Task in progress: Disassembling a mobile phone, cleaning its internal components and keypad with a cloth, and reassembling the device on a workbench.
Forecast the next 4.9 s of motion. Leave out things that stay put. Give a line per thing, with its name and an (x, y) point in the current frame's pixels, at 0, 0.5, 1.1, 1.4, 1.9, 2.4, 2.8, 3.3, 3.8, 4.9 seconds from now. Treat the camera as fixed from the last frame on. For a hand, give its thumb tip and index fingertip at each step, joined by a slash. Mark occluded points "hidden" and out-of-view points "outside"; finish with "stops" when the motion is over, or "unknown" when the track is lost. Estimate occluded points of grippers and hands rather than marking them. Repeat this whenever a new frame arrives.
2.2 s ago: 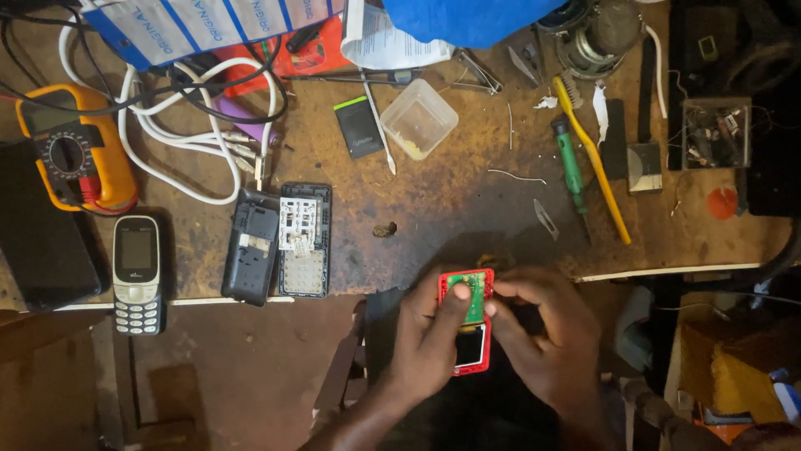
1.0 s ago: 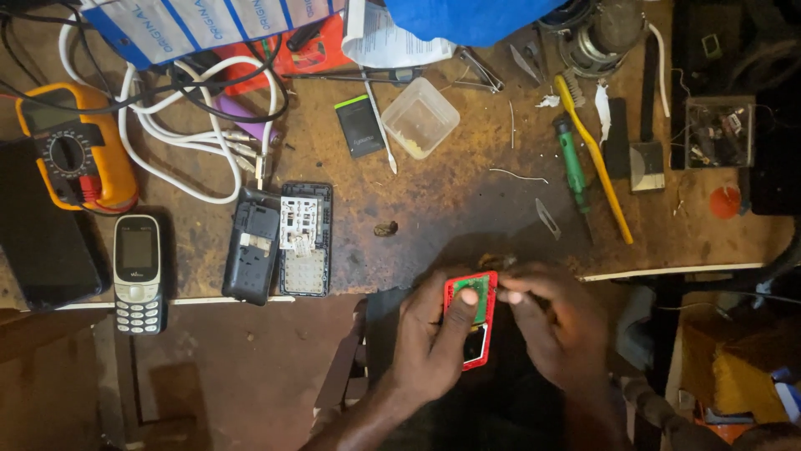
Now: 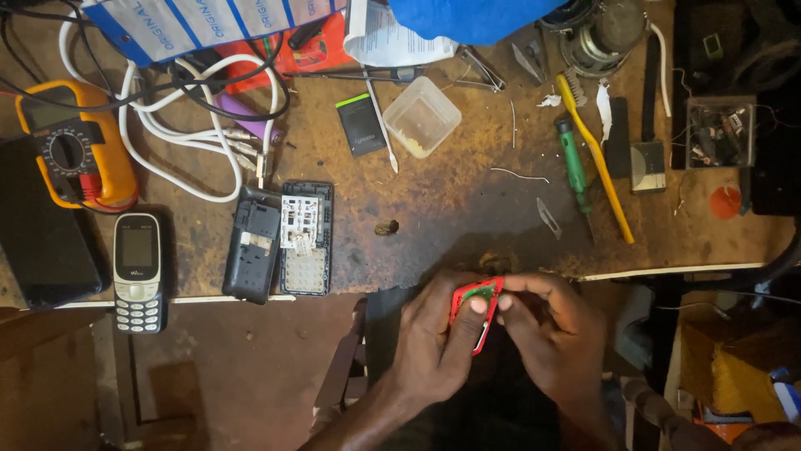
red phone with exposed green circuit board: (476, 313) (476, 311) (470, 318) (479, 317) (456, 316) (480, 295) (442, 264) (435, 252) (441, 238) (441, 238)
left hand: (479, 302)/(492, 284) (479, 304)/(493, 280) (470, 292)/(492, 281) (485, 307)/(500, 288) (439, 276)/(456, 277) (405, 286)/(444, 289) (431, 311)/(446, 291) (452, 303)/(479, 293) (471, 321)/(474, 312) (455, 321)/(451, 301)
right hand: (501, 297)/(503, 286) (495, 295)/(501, 281) (501, 296)/(496, 277) (499, 296)/(499, 286) (510, 333)/(496, 314) (554, 287)/(546, 261) (502, 210)/(488, 190) (477, 254)/(465, 231) (484, 251)/(483, 224) (500, 251)/(489, 244)

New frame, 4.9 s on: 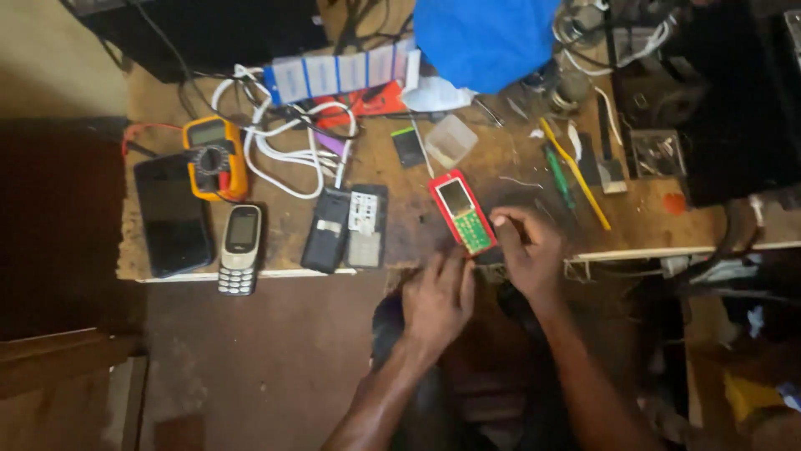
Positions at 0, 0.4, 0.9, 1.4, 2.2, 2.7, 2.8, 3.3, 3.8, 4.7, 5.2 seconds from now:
white glue tube: (438, 95) (438, 95) (438, 95) (423, 70) (511, 276) (505, 300) (498, 293) (489, 307) (498, 298) (474, 290) (474, 286)
small white tube cap: hidden hidden hidden hidden (547, 246) (522, 268) (516, 259) hidden hidden (523, 207) (502, 189)
left hand: (472, 265)/(469, 250) (454, 233)/(458, 216) (454, 239)/(459, 225) (455, 237)/(461, 225) (515, 291)/(516, 248) (516, 300)/(516, 261) (507, 293)/(506, 264) (517, 315)/(515, 314) (518, 298)/(507, 288) (499, 289)/(503, 284) (496, 283)/(505, 268)
right hand: (501, 216)/(493, 213) (495, 223)/(490, 220) (463, 79)/(454, 54) (425, 69)/(424, 83) (576, 283)/(565, 294) (505, 263)/(526, 294) (502, 256)/(521, 290) (512, 268)/(522, 289) (511, 258)/(535, 283) (515, 215)/(505, 204) (516, 243)/(509, 238)

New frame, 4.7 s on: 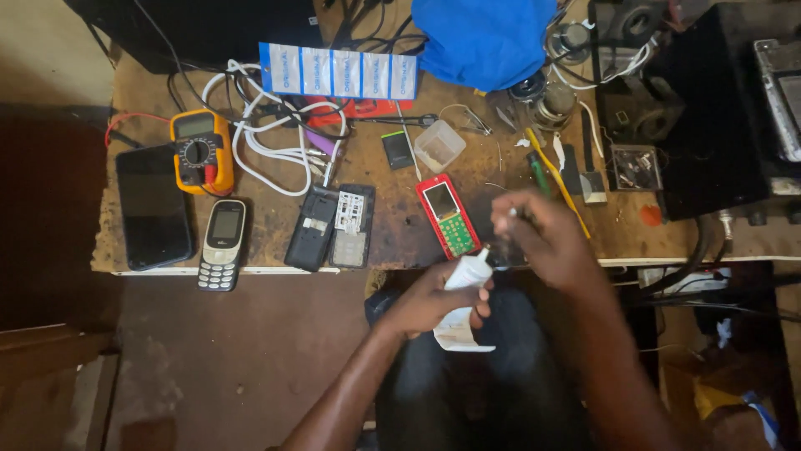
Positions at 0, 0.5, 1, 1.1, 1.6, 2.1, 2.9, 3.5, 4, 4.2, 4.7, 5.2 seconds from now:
white glue tube: (461, 298) (461, 294) (442, 285) (439, 280) (433, 265) (432, 264) (437, 265) (440, 260) stops
small white tube cap: (513, 213) (491, 194) stops
left hand: (487, 298)/(491, 292) (484, 292)/(493, 275) (429, 259)/(474, 265) (412, 252)/(457, 245) (399, 244)/(462, 232) (400, 243)/(462, 240) (406, 247)/(467, 243) (412, 249)/(479, 263) (412, 249)/(475, 257) (412, 248)/(480, 259) (408, 248)/(468, 234) (412, 243)/(466, 230)
right hand: (504, 221)/(494, 209) (505, 250)/(497, 245) (470, 340)/(464, 331) (473, 331)/(468, 324) (458, 313)/(445, 308) (445, 309)/(433, 300) (458, 308)/(431, 305) (450, 305)/(437, 300) (446, 308)/(433, 301) (445, 302)/(433, 299) (446, 299)/(435, 290) (440, 289)/(431, 282)

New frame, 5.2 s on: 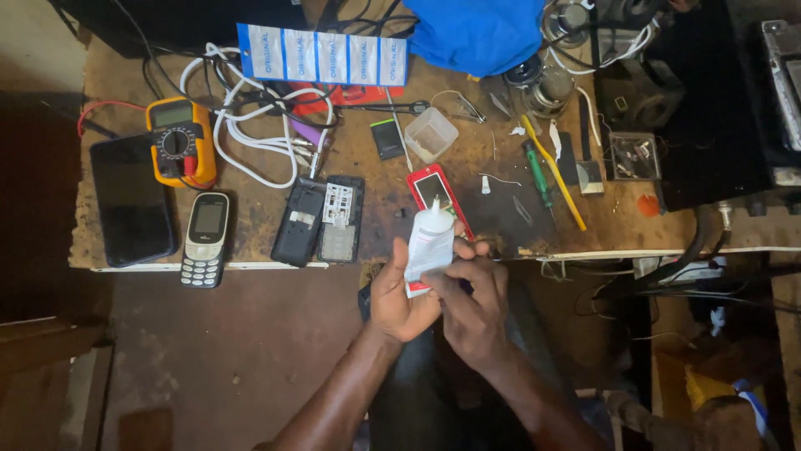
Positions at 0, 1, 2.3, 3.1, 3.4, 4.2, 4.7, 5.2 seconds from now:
white glue tube: (429, 249) (437, 248) (466, 253) (506, 272) (512, 281) (502, 251) (485, 246) (481, 244)
left hand: (402, 237)/(458, 223) (402, 242)/(476, 235) (451, 261)/(468, 231) (504, 298)/(509, 277) (510, 309)/(516, 303) (413, 224)/(417, 216) (421, 231)/(430, 219) (424, 233)/(433, 219)
right hand: (431, 285)/(422, 277) (438, 288)/(439, 271) (463, 285)/(483, 266) (509, 302)/(526, 256) (509, 307)/(518, 255) (498, 261)/(498, 236) (484, 251)/(484, 232) (482, 250)/(478, 231)

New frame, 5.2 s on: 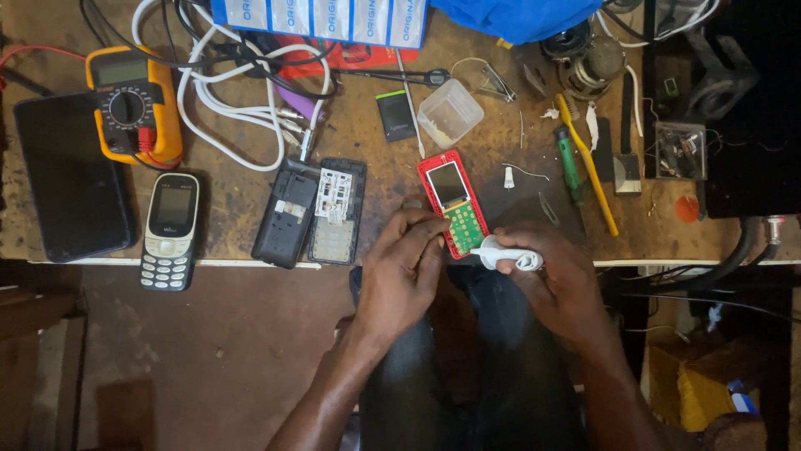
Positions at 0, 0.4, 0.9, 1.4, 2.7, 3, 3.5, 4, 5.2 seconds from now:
white glue tube: (506, 254) (505, 253) (503, 251) (502, 251) (497, 238) (495, 230) (495, 228) (494, 225) (515, 258)
right hand: (506, 261)/(503, 239) (508, 260)/(501, 237) (504, 257)/(497, 238) (498, 258)/(498, 237) (494, 242)/(492, 223) (488, 235)/(492, 216) (489, 234)/(494, 212) (486, 232)/(493, 207) (502, 265)/(509, 243)

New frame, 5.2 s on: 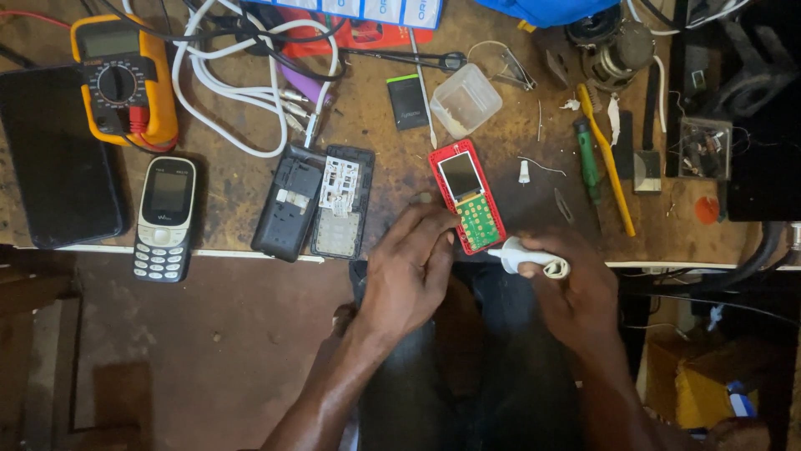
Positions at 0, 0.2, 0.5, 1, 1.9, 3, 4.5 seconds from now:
white glue tube: (529, 258) (538, 266) (544, 254) (537, 249) (529, 234) (525, 221) (529, 236)
right hand: (515, 264)/(523, 241) (527, 267)/(536, 245) (539, 258)/(543, 241) (527, 253)/(536, 234) (522, 239)/(531, 221) (521, 224)/(530, 207) (525, 239)/(536, 224)

